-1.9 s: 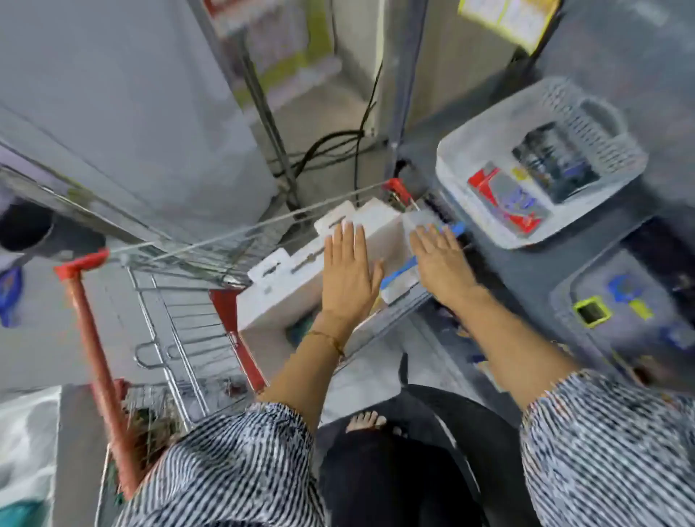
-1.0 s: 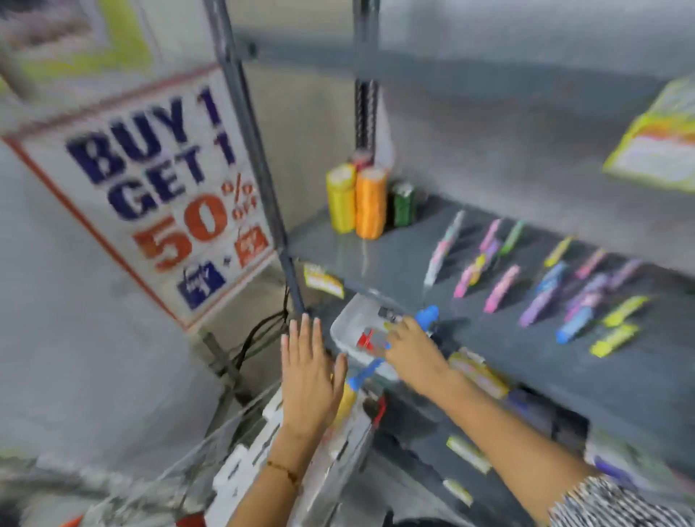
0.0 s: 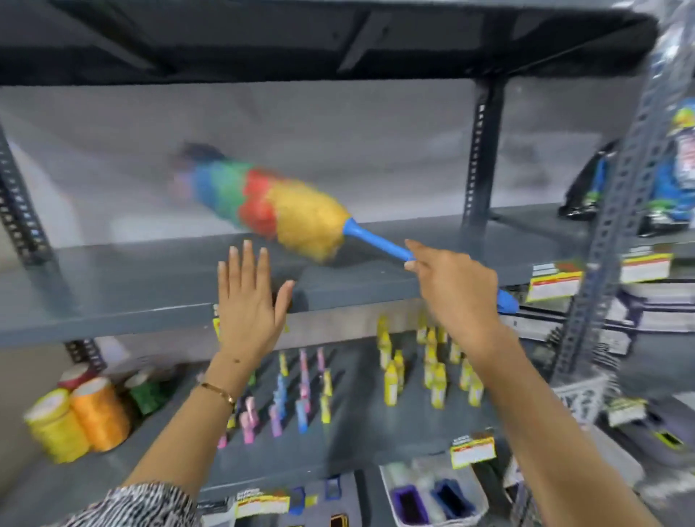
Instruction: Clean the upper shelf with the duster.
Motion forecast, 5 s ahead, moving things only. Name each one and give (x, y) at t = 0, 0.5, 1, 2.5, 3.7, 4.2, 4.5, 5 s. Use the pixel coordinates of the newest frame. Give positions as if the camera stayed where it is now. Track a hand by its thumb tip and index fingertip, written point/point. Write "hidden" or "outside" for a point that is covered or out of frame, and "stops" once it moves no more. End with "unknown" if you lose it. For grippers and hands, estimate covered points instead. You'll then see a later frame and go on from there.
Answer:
rainbow duster with blue handle: (320, 222) (546, 246) (455, 264) (523, 262) (224, 228) (254, 274) (167, 298) (211, 230)
left hand: (286, 279)/(258, 255) (293, 279)/(269, 263) (295, 280)/(269, 260) (264, 308)/(237, 283) (220, 304)/(182, 277) (238, 302)/(196, 277) (226, 306)/(165, 276) (228, 295)/(183, 271)
right hand: (409, 251)/(402, 231) (631, 294)/(629, 296) (534, 293)/(529, 290) (565, 306)/(566, 303) (333, 270)/(316, 254) (358, 295)/(335, 285) (296, 300)/(262, 294) (304, 245)/(288, 236)

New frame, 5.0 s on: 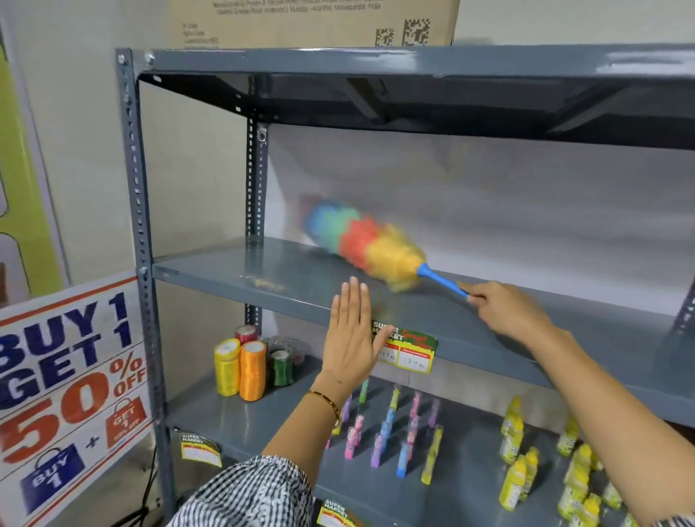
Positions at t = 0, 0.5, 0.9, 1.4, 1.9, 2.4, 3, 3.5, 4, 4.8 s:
rainbow duster with blue handle: (399, 259) (361, 272) (363, 260) (329, 243) (328, 278) (309, 312) (387, 254) (379, 287) (358, 268) (286, 281)
left hand: (390, 318)/(359, 284) (389, 319)/(362, 287) (388, 320)/(360, 285) (387, 321)/(360, 286) (386, 320)/(359, 283) (382, 333)/(354, 281) (385, 340)/(358, 281) (389, 330)/(353, 276) (387, 340)/(349, 275) (385, 341)/(353, 282)
right hand: (471, 295)/(455, 281) (452, 293)/(425, 282) (425, 277)/(408, 268) (400, 265)/(385, 256) (419, 304)/(397, 294) (434, 329)/(401, 316) (482, 303)/(463, 284) (475, 312)/(451, 298) (434, 296)/(413, 281) (392, 293)/(363, 284)

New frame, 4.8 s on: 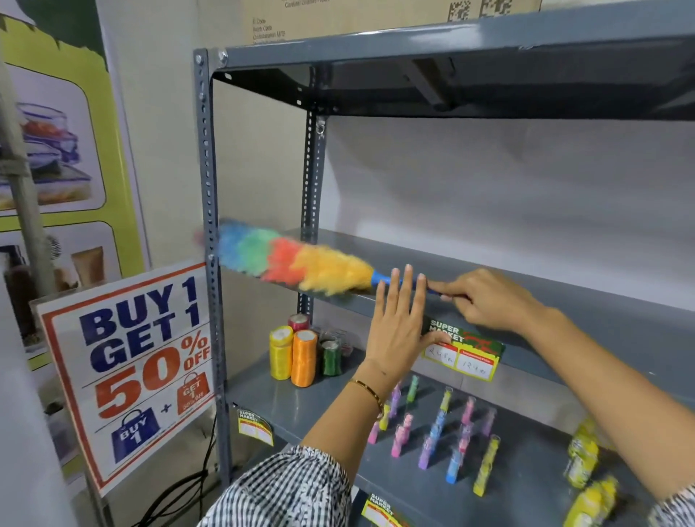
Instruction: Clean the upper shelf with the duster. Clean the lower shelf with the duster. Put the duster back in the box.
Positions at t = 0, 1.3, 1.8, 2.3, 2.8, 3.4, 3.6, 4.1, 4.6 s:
rainbow duster with blue handle: (342, 273) outside outside (428, 281) (334, 267) (347, 320) (304, 387) outside outside
left hand: (443, 342)/(410, 277) (518, 344)/(482, 323) (521, 347)/(484, 333) (453, 339)/(404, 294) (431, 331)/(387, 284) (419, 366)/(380, 309) (382, 424)/(343, 367) outside outside
right hand: (453, 291)/(422, 279) outside outside (505, 328)/(496, 314) (435, 273)/(409, 263) (500, 323)/(466, 308) (456, 378)/(421, 369) (305, 509)/(286, 521) outside

